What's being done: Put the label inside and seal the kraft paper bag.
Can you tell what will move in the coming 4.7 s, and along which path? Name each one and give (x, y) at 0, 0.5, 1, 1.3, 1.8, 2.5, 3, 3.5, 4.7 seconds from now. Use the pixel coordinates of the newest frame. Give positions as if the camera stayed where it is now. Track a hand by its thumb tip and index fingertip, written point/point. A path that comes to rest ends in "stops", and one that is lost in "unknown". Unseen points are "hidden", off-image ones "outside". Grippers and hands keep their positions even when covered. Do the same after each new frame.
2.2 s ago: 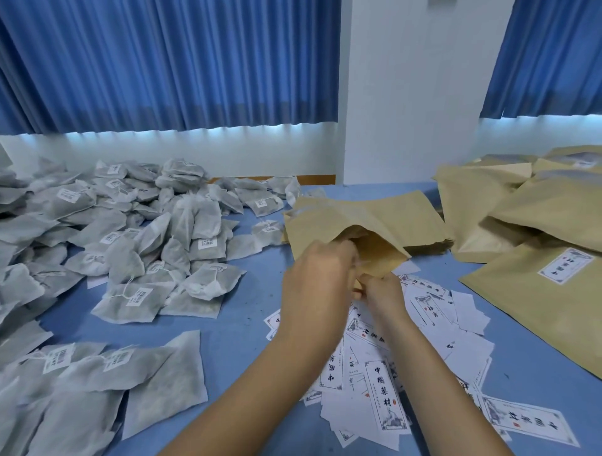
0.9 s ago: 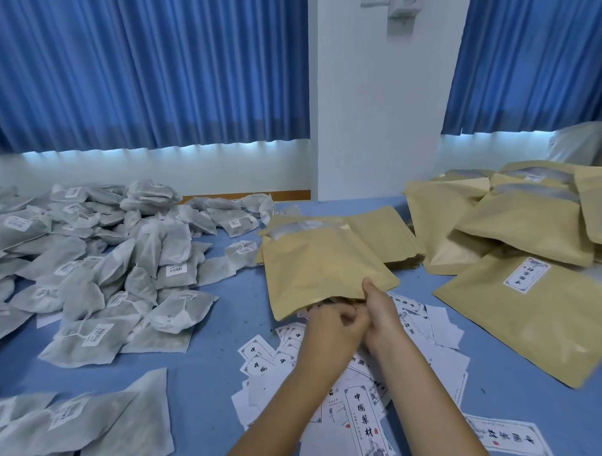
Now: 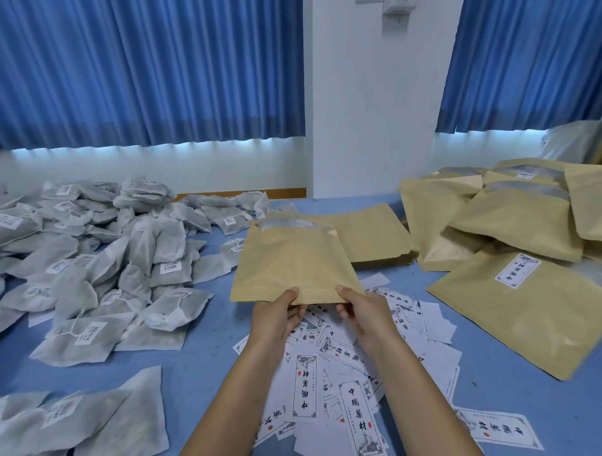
kraft paper bag: (294, 263) (298, 264) (300, 265) (312, 267) (324, 263) (334, 265) (330, 265) (323, 263) (308, 266)
left hand: (298, 289)/(297, 291) (303, 291)/(301, 292) (306, 290)/(304, 288) (307, 288)/(303, 286) (291, 282)/(294, 295) (305, 287)/(308, 307) (296, 283)/(300, 299) (289, 281)/(293, 294) (267, 288)/(275, 289)
right hand: (335, 288)/(337, 295) (329, 290)/(333, 291) (329, 289)/(333, 288) (331, 290)/(336, 287) (330, 290)/(334, 288) (311, 297)/(312, 293) (328, 289)/(333, 285) (342, 285)/(349, 287) (366, 304)/(361, 303)

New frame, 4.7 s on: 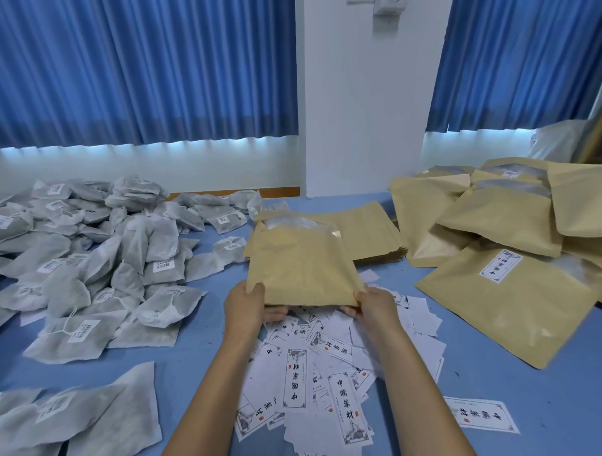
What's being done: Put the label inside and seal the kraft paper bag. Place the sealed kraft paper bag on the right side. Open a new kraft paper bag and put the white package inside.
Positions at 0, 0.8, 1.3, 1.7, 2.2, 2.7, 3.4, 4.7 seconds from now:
kraft paper bag: (301, 263) (522, 227) outside outside outside outside hidden hidden
kraft paper bag: (357, 228) (357, 228) (357, 228) (357, 228) (324, 224) (280, 237) (268, 249) (240, 243)
left hand: (259, 285)/(267, 286) (485, 240)/(468, 229) (597, 200)/(566, 188) (385, 257)/(369, 227) (316, 256)/(333, 243) (304, 292)/(303, 269) (289, 286)/(295, 278) (222, 275)/(246, 242)
right hand: (356, 299)/(351, 299) outside (567, 208)/(559, 200) (455, 250)/(446, 243) (370, 245)/(352, 255) (307, 270)/(296, 275) (289, 283)/(284, 275) (315, 293)/(299, 257)

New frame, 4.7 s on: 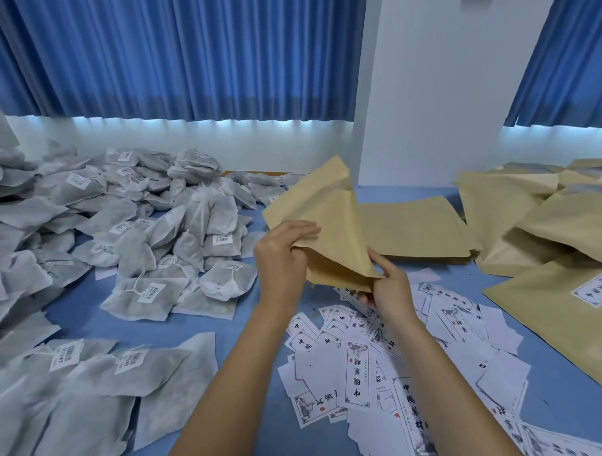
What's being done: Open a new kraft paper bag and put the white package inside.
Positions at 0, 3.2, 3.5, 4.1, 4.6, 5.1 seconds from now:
kraft paper bag: (325, 226) (331, 233) (380, 232) (382, 234) stops
pair of white sachets: (251, 244) (251, 244) (251, 244) (286, 239) (288, 266) (295, 275)
left hand: (289, 257)/(316, 225) (345, 238)/(334, 224) (356, 220)/(356, 239) (281, 243)/(276, 251) (315, 259)/(303, 264) (301, 282)/(303, 266)
right hand: (377, 287)/(364, 247) (348, 280)/(348, 260) (384, 265)/(390, 248) (395, 261)/(400, 248) (396, 264)/(400, 252) (398, 264)/(405, 250)

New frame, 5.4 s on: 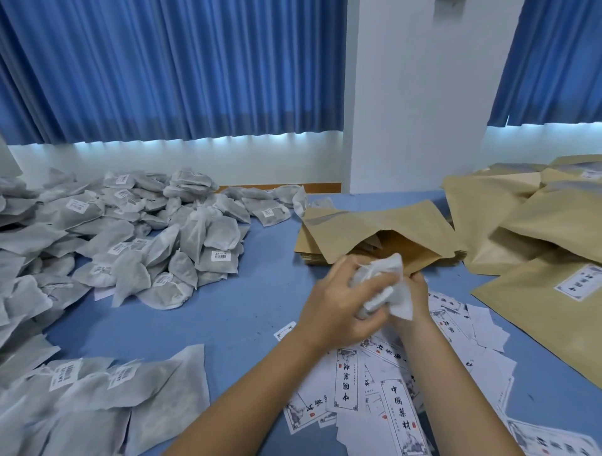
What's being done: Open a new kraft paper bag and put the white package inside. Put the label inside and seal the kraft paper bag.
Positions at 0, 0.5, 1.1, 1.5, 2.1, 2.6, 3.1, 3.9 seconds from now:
kraft paper bag: (372, 237) (332, 241) (334, 240) (343, 246) (340, 240) (338, 242) (335, 248) (361, 247)
white printed label: (346, 378) (346, 378) (346, 378) (346, 378) (386, 283) hidden hidden hidden
left hand: (384, 299)/(396, 271) (356, 249)/(345, 235) (340, 268)/(342, 251) (384, 323)/(379, 322) (357, 267)/(364, 262) (321, 245)/(321, 246) (350, 266)/(357, 255) (341, 270)/(340, 273)
right hand: (386, 274)/(385, 265) (350, 289)/(349, 273) (356, 279)/(356, 267) (371, 282)/(372, 274) (372, 284)/(366, 280) (359, 287)/(361, 272) (360, 282)/(366, 280) (373, 276)/(369, 274)

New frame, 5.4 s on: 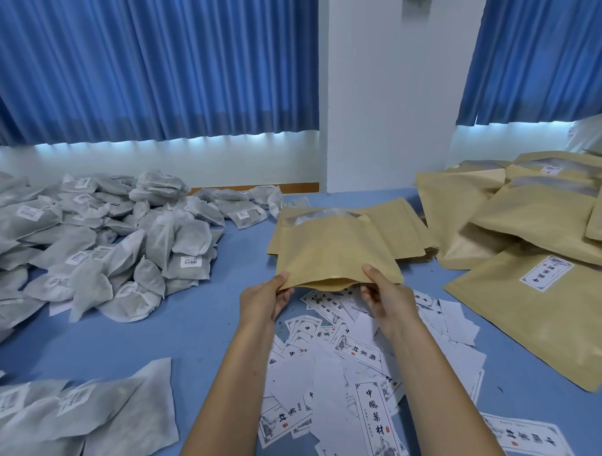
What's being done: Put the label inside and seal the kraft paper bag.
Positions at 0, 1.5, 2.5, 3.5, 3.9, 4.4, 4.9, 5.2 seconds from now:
kraft paper bag: (334, 248) (349, 253) (343, 254) (339, 245) (338, 245) (339, 242) (345, 242) (345, 242)
left hand: (287, 274)/(286, 282) (319, 286)/(321, 295) (312, 284)/(311, 293) (346, 285)/(345, 275) (345, 278)/(347, 277) (342, 285)/(343, 283) (351, 267)/(349, 268) (347, 272)/(346, 275)
right hand: (359, 269)/(364, 275) (320, 286)/(321, 291) (362, 274)/(370, 272) (351, 288)/(351, 285) (351, 289)/(352, 273) (354, 278)/(353, 277) (355, 275)/(354, 273) (355, 275)/(355, 270)

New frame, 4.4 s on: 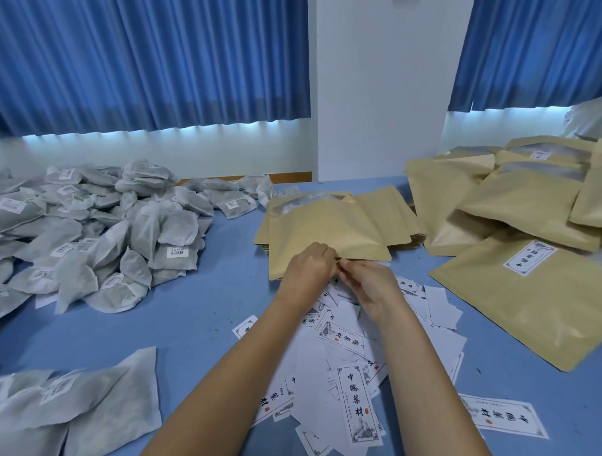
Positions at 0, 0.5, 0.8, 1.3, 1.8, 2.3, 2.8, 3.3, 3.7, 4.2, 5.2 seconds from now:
kraft paper bag: (325, 230) (329, 230) (329, 230) (323, 233) (317, 235) (318, 235) (312, 239) (315, 246) (312, 242) (309, 246) (414, 213)
left hand: (327, 273)/(327, 270) (335, 255)/(334, 255) (331, 260)/(330, 263) (327, 262)/(327, 264) (326, 264)/(327, 265) (330, 273)/(326, 255) (309, 266)/(317, 251) (343, 283)/(339, 288) (318, 267)/(319, 276) (318, 271)/(316, 275) (352, 232)/(357, 221)
right hand: (340, 265)/(338, 264) (340, 263)/(338, 261) (340, 263)/(340, 257) (334, 265)/(337, 262) (332, 267)/(339, 264) (335, 268)/(340, 268) (331, 281)/(324, 275) (340, 261)/(344, 267) (332, 265)/(333, 264) (321, 272)/(327, 263) (465, 251)/(455, 246)

